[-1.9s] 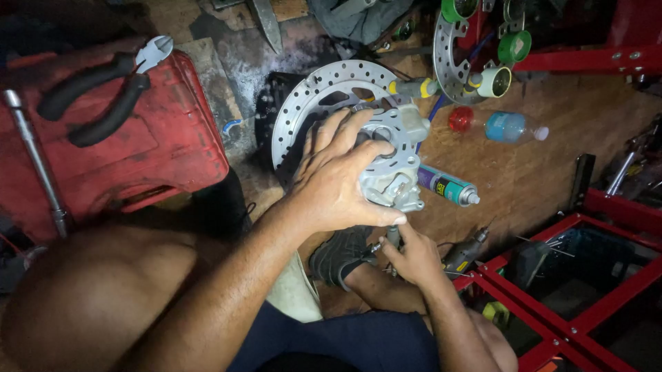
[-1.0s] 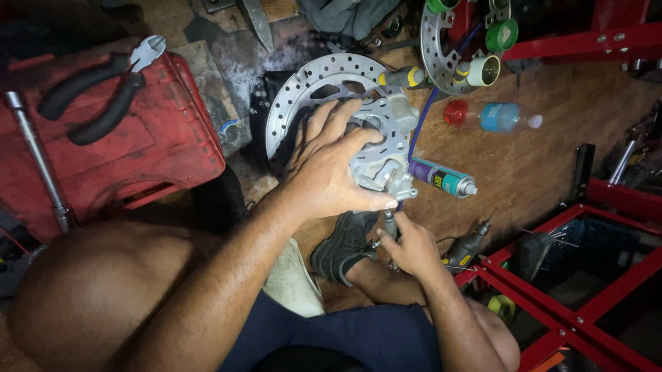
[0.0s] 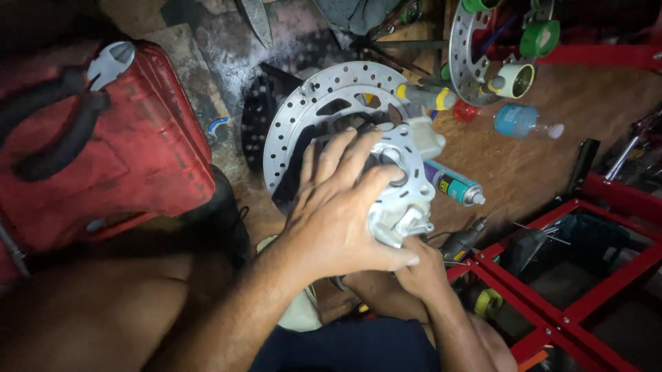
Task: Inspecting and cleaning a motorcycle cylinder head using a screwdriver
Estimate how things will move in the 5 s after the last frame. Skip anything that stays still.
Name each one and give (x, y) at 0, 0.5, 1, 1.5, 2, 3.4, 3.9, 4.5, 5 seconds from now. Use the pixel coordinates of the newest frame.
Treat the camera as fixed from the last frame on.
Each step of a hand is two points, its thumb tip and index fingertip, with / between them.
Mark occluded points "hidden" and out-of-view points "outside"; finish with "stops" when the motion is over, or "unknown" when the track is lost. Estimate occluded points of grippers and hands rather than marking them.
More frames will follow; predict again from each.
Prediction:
aluminium cylinder head: (391, 186) (392, 178) (398, 182) (411, 197) (368, 211) (368, 211) (368, 211) (368, 211) (353, 217)
grey rotary tool handpiece: hidden hidden hidden (396, 243) hidden (369, 254) (376, 260) (366, 257) (379, 266)
left hand: (405, 266)/(399, 181) (408, 265)/(399, 178) (406, 264)/(399, 182) (408, 261)/(403, 189) (368, 280)/(366, 263) (367, 250)/(362, 238) (383, 258)/(371, 249) (371, 255)/(368, 248) (383, 259)/(380, 242)
right hand: (397, 257)/(399, 247) (397, 266)/(410, 265) (396, 258)/(398, 248) (388, 252)/(398, 243) (360, 226)/(359, 208) (480, 220)/(472, 221) unknown

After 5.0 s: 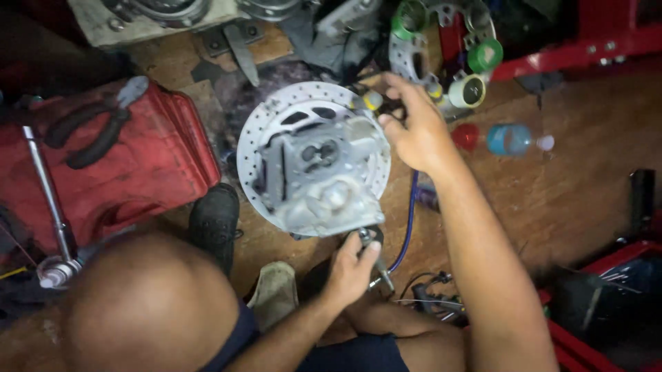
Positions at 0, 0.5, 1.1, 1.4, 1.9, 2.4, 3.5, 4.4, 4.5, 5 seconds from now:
aluminium cylinder head: (323, 178) (321, 165) stops
grey and yellow screwdriver: (366, 101) (363, 95) (613, 116) (554, 88) (467, 83) (451, 89) (376, 100) stops
black and yellow Stanley screwdriver: (433, 90) (433, 90) (433, 90) (433, 90) (433, 90) hidden (607, 90) (553, 119) (552, 120) (577, 132)
right hand: (387, 119)/(389, 77) (365, 109)/(353, 89) (619, 115)/(617, 113) (551, 84)/(563, 82) (455, 82)/(463, 77) (445, 88)/(448, 86) (626, 82)/(613, 92) (564, 112)/(554, 115) (565, 113)/(551, 117) (593, 128)/(591, 135)

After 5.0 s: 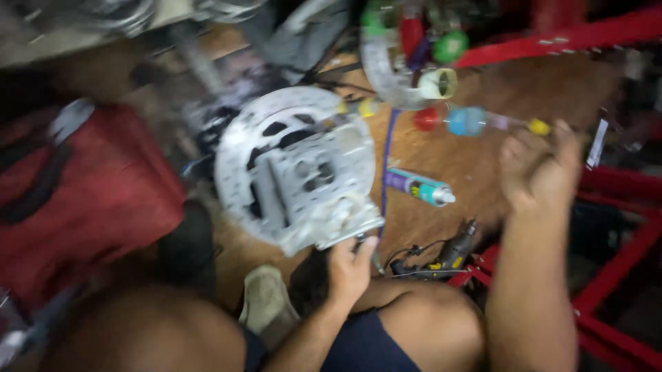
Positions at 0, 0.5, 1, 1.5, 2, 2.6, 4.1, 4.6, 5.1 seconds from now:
aluminium cylinder head: (319, 188) (326, 182) (325, 184) (326, 184) (325, 188) (306, 192) stops
black and yellow Stanley screwdriver: (543, 127) (495, 171) (472, 163) (473, 162) (536, 138) (508, 120) (506, 129) (516, 131) (512, 133)
left hand: (372, 238)/(369, 229) (361, 234)/(363, 222) (358, 236)/(358, 223) (356, 236)/(358, 225) (366, 238)/(364, 222) (353, 236)/(361, 231) (362, 240)/(360, 229) (357, 237)/(362, 232) (354, 238)/(362, 229)
right hand: (557, 123)/(555, 128) (504, 177)/(498, 161) (476, 170)/(475, 155) (477, 172)/(476, 155) (539, 141)/(525, 139) (502, 108)/(500, 116) (493, 132)/(507, 121) (512, 124)/(519, 123) (508, 124)/(513, 126)

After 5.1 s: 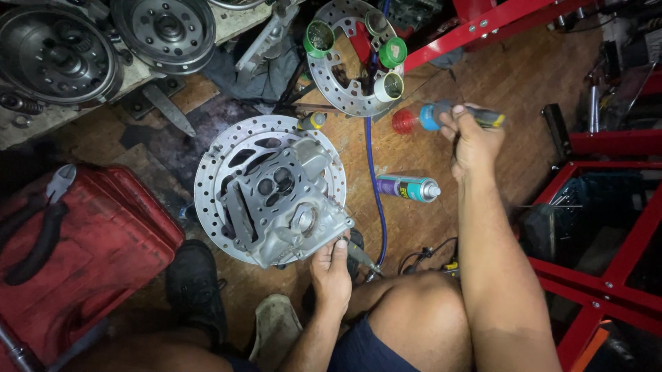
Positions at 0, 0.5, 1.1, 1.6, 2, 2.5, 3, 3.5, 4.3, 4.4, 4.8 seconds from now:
aluminium cylinder head: (287, 205) (288, 203) (288, 204) (297, 196) (299, 197) (300, 196) (299, 195) (298, 197) (285, 202) stops
black and yellow Stanley screwdriver: (468, 113) (471, 115) (474, 112) (478, 132) (420, 162) (410, 163) (417, 160) (470, 116) (467, 109) (467, 109) (479, 114)
right hand: (459, 105)/(465, 106) (459, 110)/(469, 107) (464, 102)/(463, 106) (472, 130)/(469, 131) (406, 174)/(415, 152) (399, 173)/(410, 150) (406, 166)/(417, 147) (469, 122)/(474, 110) (455, 94)/(451, 104) (458, 94)/(452, 102) (479, 98)/(469, 108)

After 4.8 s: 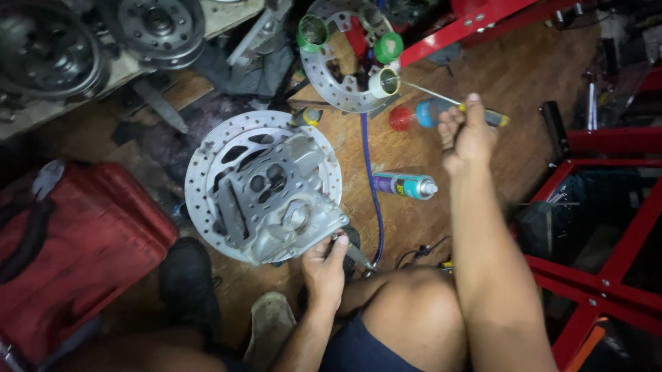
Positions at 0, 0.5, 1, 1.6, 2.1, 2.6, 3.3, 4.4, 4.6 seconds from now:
aluminium cylinder head: (280, 200) (291, 194) stops
black and yellow Stanley screwdriver: (473, 111) (433, 138) (405, 144) (403, 141) (398, 142) (401, 143) (401, 147) (401, 153) (403, 152)
left hand: (342, 239)/(344, 234) (343, 237)/(340, 227) (343, 237)/(336, 221) (341, 236)/(336, 221) (340, 236)/(336, 221) (337, 236)/(335, 222) (334, 237)/(334, 223) (333, 239)/(341, 233) (333, 239)/(342, 232)
right hand: (473, 95)/(463, 105) (434, 129)/(432, 135) (398, 140)/(416, 138) (399, 137)/(414, 136) (392, 140)/(407, 140) (394, 144)/(405, 134) (389, 151)/(401, 138) (388, 160)/(402, 143) (391, 158)/(405, 142)

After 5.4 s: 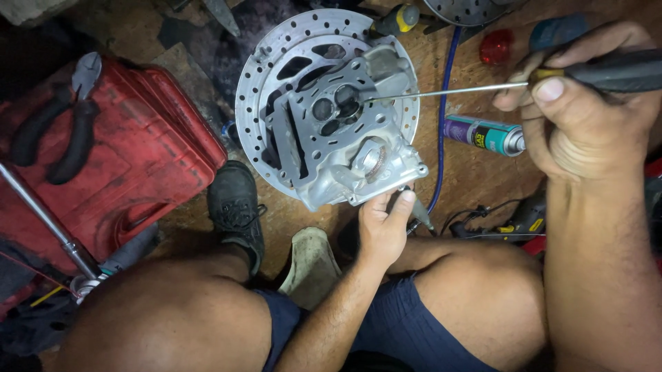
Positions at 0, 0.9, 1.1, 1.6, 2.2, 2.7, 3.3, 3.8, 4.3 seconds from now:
black and yellow Stanley screwdriver: (559, 80) (629, 28) (641, 30) (627, 53) (540, 81) (536, 85) (531, 85) (532, 85) (637, 23)
right hand: (536, 83)/(567, 66) outside/(626, 19) (651, 1)/(630, 19) (646, 34)/(623, 47) (531, 75)/(551, 56) (525, 82)/(545, 61) (515, 83)/(538, 61) (509, 82)/(544, 65) outside/(627, 7)

